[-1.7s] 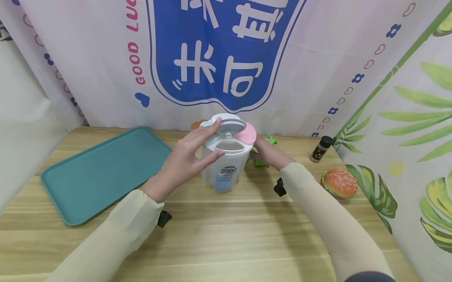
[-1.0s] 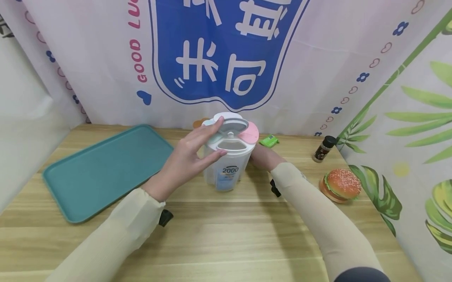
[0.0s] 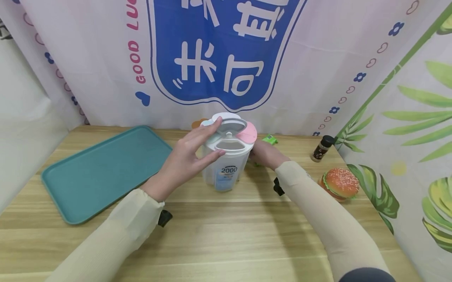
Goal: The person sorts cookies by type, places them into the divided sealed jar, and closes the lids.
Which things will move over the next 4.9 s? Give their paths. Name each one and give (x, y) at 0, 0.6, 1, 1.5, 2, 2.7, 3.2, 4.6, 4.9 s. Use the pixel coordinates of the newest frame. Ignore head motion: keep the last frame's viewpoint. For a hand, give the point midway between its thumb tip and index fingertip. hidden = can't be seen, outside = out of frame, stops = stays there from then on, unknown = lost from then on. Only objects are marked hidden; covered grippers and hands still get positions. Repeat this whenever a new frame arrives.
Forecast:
blue cookie packet: hidden (258, 142) (261, 139) (267, 121) (263, 113) (231, 143) (229, 150) (227, 171) (227, 171)
right hand: (236, 147) (249, 140) (255, 136) (264, 119) (263, 110) (232, 141) (229, 149) (244, 130) (242, 122)

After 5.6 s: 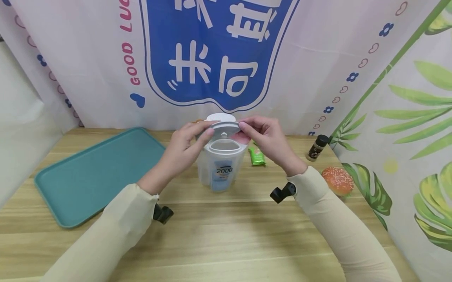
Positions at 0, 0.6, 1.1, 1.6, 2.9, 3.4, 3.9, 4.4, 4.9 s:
left hand: (209, 128) (209, 130) (210, 136) (210, 143) (211, 142) (179, 139) (193, 168) (193, 163) (186, 149)
right hand: (231, 127) (232, 131) (232, 138) (232, 146) (231, 147) (256, 121) (239, 136) (238, 142) (241, 154)

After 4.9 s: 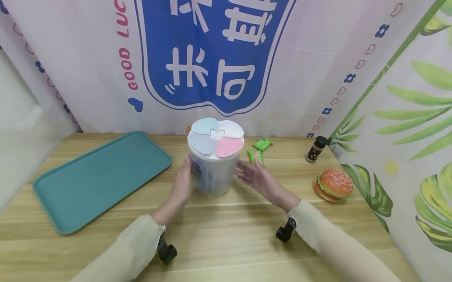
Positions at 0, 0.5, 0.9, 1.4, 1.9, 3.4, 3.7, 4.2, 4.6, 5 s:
left hand: (184, 152) (182, 144) (181, 143) (173, 130) (201, 143) (200, 155) (201, 151) (199, 146) stops
right hand: (239, 157) (239, 174) (239, 176) (246, 157) (229, 146) (224, 151) (223, 145) (224, 137) (223, 133) (222, 132)

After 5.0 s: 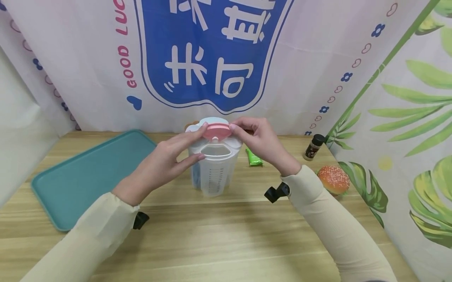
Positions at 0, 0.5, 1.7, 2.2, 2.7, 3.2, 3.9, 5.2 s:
green cookie packet: (254, 158) (254, 158) (254, 158) (253, 160) (252, 161) (254, 163) (252, 153) (215, 146)
right hand: (221, 129) (231, 126) (251, 151) (250, 156) (249, 157) (249, 158) (248, 148) (213, 147)

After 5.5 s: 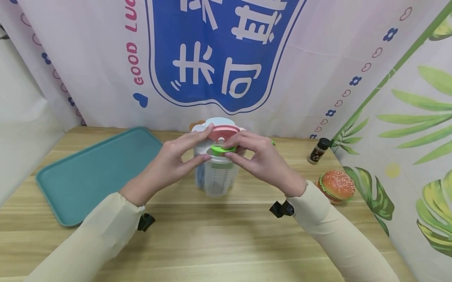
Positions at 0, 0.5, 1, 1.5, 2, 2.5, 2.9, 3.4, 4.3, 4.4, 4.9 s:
green cookie packet: (221, 154) (219, 164) (215, 186) stops
green cookie packet: (266, 143) (266, 143) (266, 143) (266, 143) (266, 143) (264, 144) (265, 150) (266, 153) (268, 160) stops
right hand: (218, 154) (216, 157) (217, 157) (261, 129) (261, 147) (260, 149) (260, 153) (262, 150) (261, 155) stops

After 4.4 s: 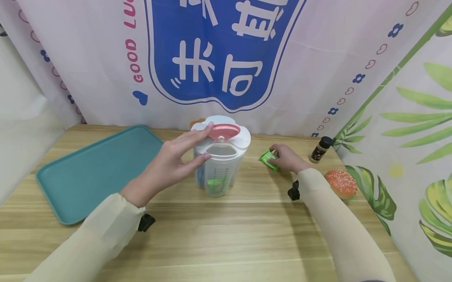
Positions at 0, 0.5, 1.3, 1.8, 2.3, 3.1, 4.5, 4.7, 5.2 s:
green cookie packet: (270, 160) (271, 159) (266, 132) (250, 126) (225, 140) (218, 159) (220, 173) stops
right hand: (262, 154) (264, 154) (264, 127) (257, 125) (229, 141) (222, 156) (230, 141) (237, 128) (230, 129)

